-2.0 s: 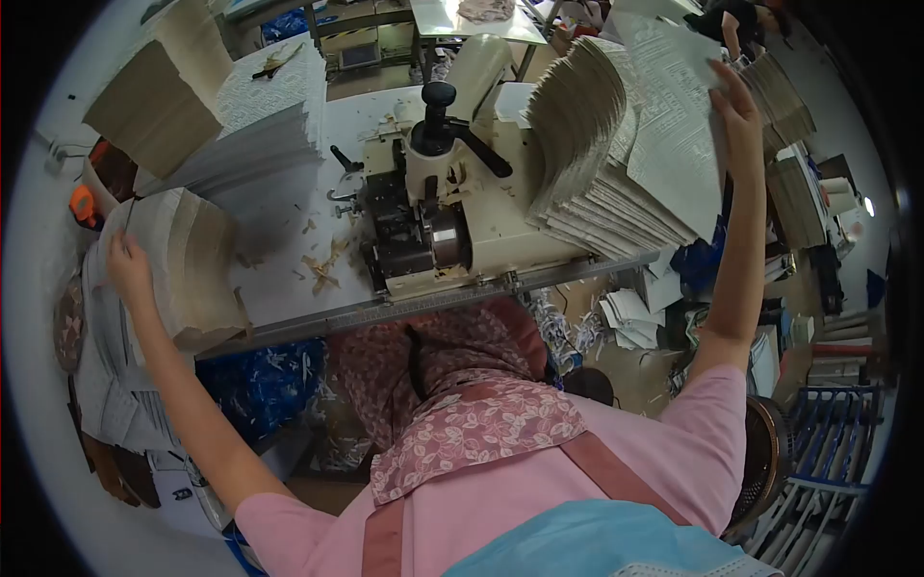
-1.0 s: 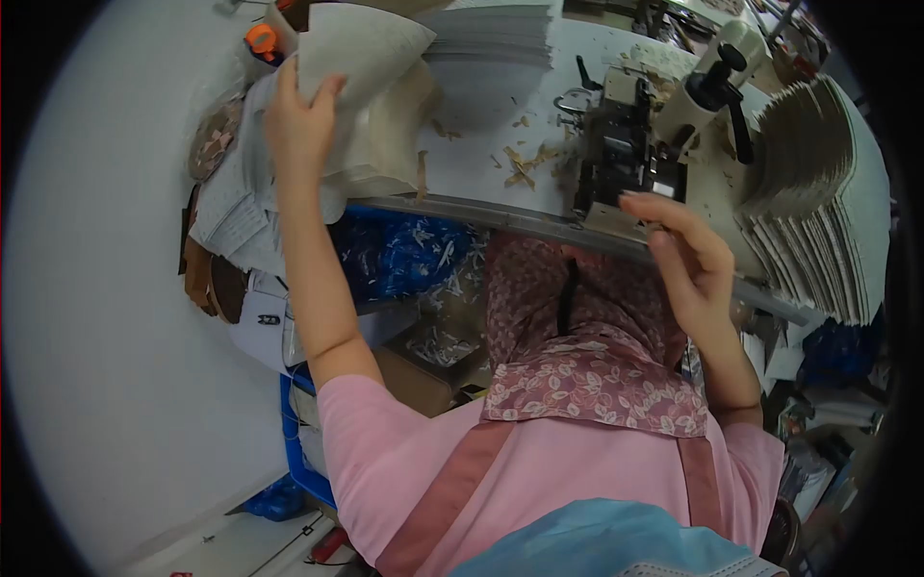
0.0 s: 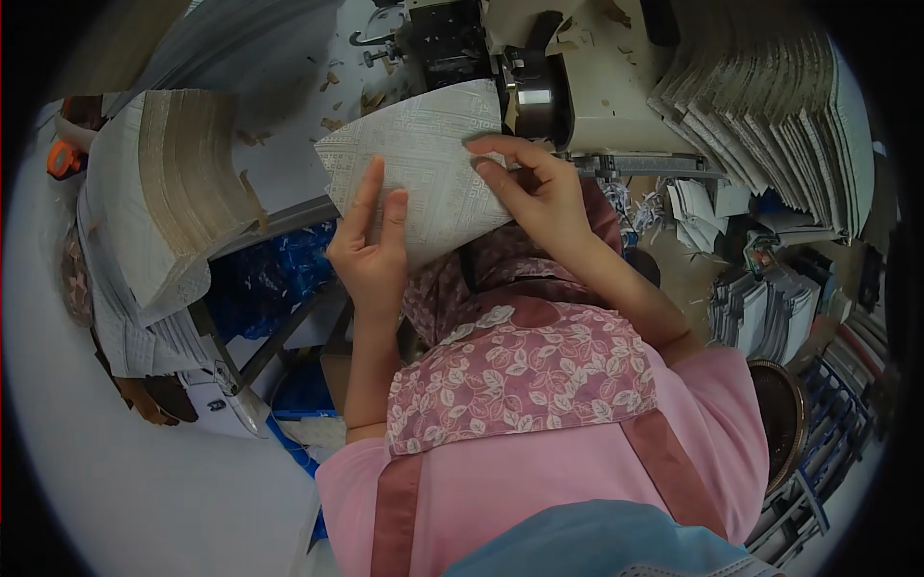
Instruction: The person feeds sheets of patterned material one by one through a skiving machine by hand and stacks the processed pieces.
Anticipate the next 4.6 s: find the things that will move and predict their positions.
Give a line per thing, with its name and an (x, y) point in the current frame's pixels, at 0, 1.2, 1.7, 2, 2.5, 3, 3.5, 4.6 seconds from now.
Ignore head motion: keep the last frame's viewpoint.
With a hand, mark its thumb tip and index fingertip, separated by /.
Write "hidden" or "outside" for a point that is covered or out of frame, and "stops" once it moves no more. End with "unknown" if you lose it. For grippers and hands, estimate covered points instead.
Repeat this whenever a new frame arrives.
white embossed patterned sheet: (419, 166) (450, 163) (471, 161) (483, 161) (515, 158) (556, 159) (585, 192) (429, 172)
left hand: (403, 195)/(376, 162) (431, 183)/(406, 151) (451, 180)/(431, 146) (454, 177)/(433, 146) (473, 174)/(454, 142) (515, 170)/(502, 138) (562, 207)/(568, 174) (410, 201)/(367, 164)
right hand: (483, 172)/(476, 151) (514, 153)/(506, 135) (536, 148)/(528, 130) (548, 146)/(540, 126) (582, 146)/(577, 125) (621, 154)/(619, 133) (688, 198)/(689, 179) (498, 179)/(501, 154)

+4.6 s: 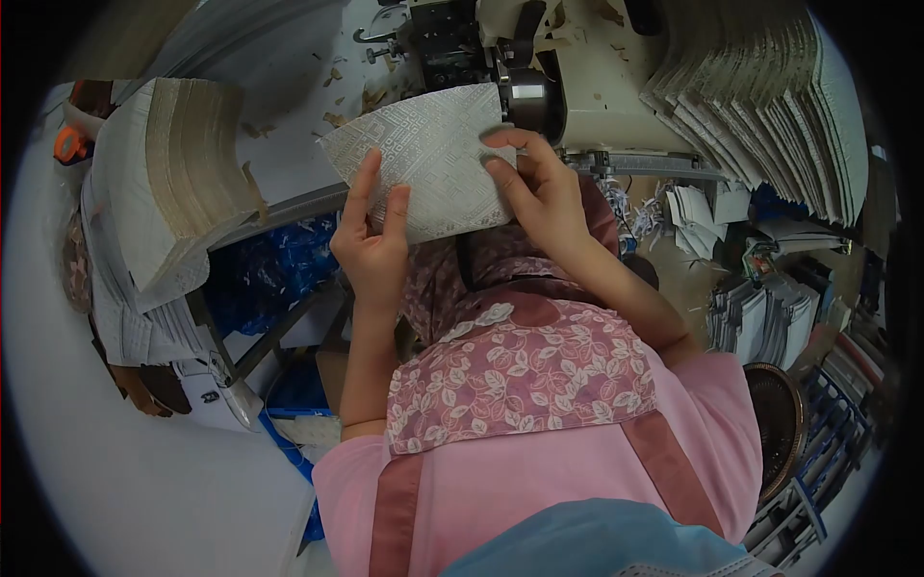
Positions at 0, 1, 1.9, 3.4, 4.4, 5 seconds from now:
white embossed patterned sheet: (426, 162) (455, 143) (553, 139) (607, 160) (800, 70) (843, 110)
white embossed patterned sheet: (127, 188) (127, 188) (127, 188) (127, 188) (127, 188) (132, 159)
left hand: (406, 188)/(366, 151) (434, 165)/(420, 138) (518, 150)/(511, 123) (523, 174)/(531, 133) (100, 165)/(94, 177) (59, 258)/(42, 251)
right hand: (493, 169)/(496, 145) (540, 149)/(526, 138) (618, 155)/(606, 141) (687, 213)/(682, 189) unknown

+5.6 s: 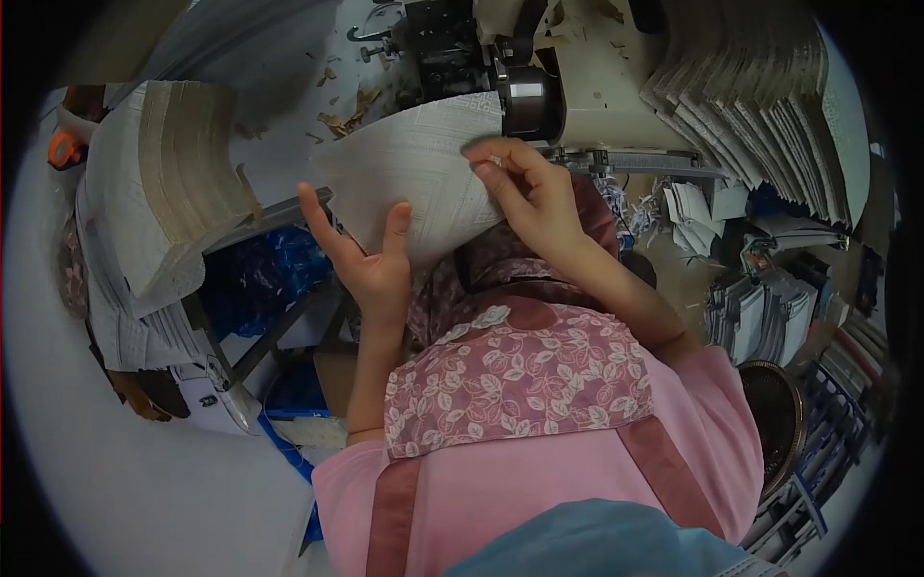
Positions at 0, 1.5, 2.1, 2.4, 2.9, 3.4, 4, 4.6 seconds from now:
white embossed patterned sheet: (416, 173) (450, 158) (510, 151) (541, 152) (633, 175) (473, 167) (422, 169) (467, 148)
left hand: (406, 206)/(325, 177) (414, 165)/(398, 135) (473, 149)/(462, 117) (502, 145)/(493, 115) (600, 193)/(619, 176) (595, 303)/(618, 290) (395, 197)/(338, 156) (429, 165)/(419, 136)
right hand: (481, 169)/(478, 156) (511, 138)/(503, 127) (574, 137)/(565, 123) (603, 143)/(597, 129) (711, 181)/(728, 165) (524, 205)/(505, 186) (488, 163)/(488, 144) (532, 134)/(525, 122)

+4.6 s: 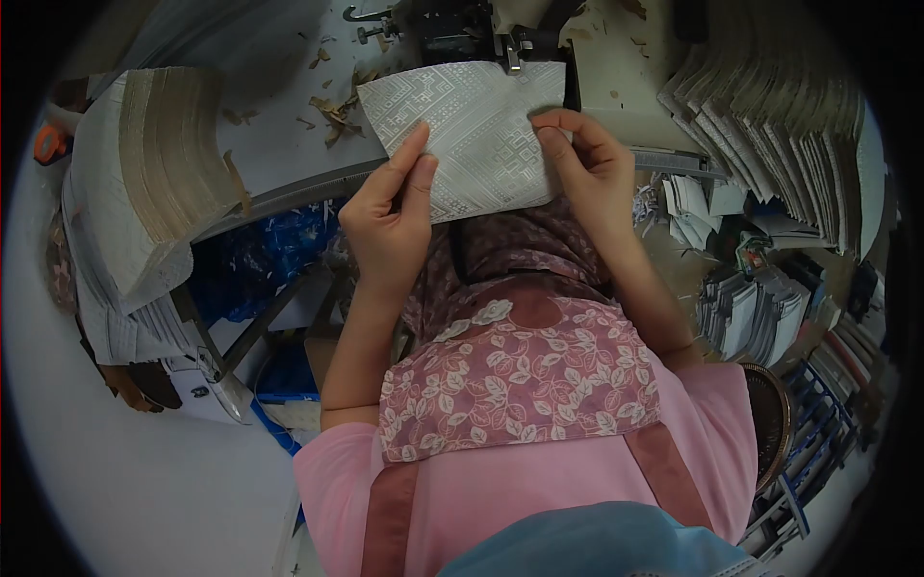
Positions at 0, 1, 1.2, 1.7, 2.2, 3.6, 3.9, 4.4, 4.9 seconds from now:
white embossed patterned sheet: (469, 138) (599, 144) (628, 181) (824, 88) (790, 59) hidden hidden hidden hidden
white embossed patterned sheet: (102, 188) (102, 188) (102, 188) (102, 188) (78, 164) (414, 159) (421, 153) (477, 144) (495, 146)
left hand: (431, 163)/(421, 130) (567, 155)/(568, 125) (586, 212)/(609, 181) (90, 142)/(82, 137) (88, 140)/(78, 142) (386, 179)/(362, 149) (386, 171)/(367, 141) (436, 159)/(423, 128) (456, 154)/(442, 123)
right hand: (544, 132)/(536, 118) (666, 176)/(663, 161) (723, 260)/(732, 247) unknown

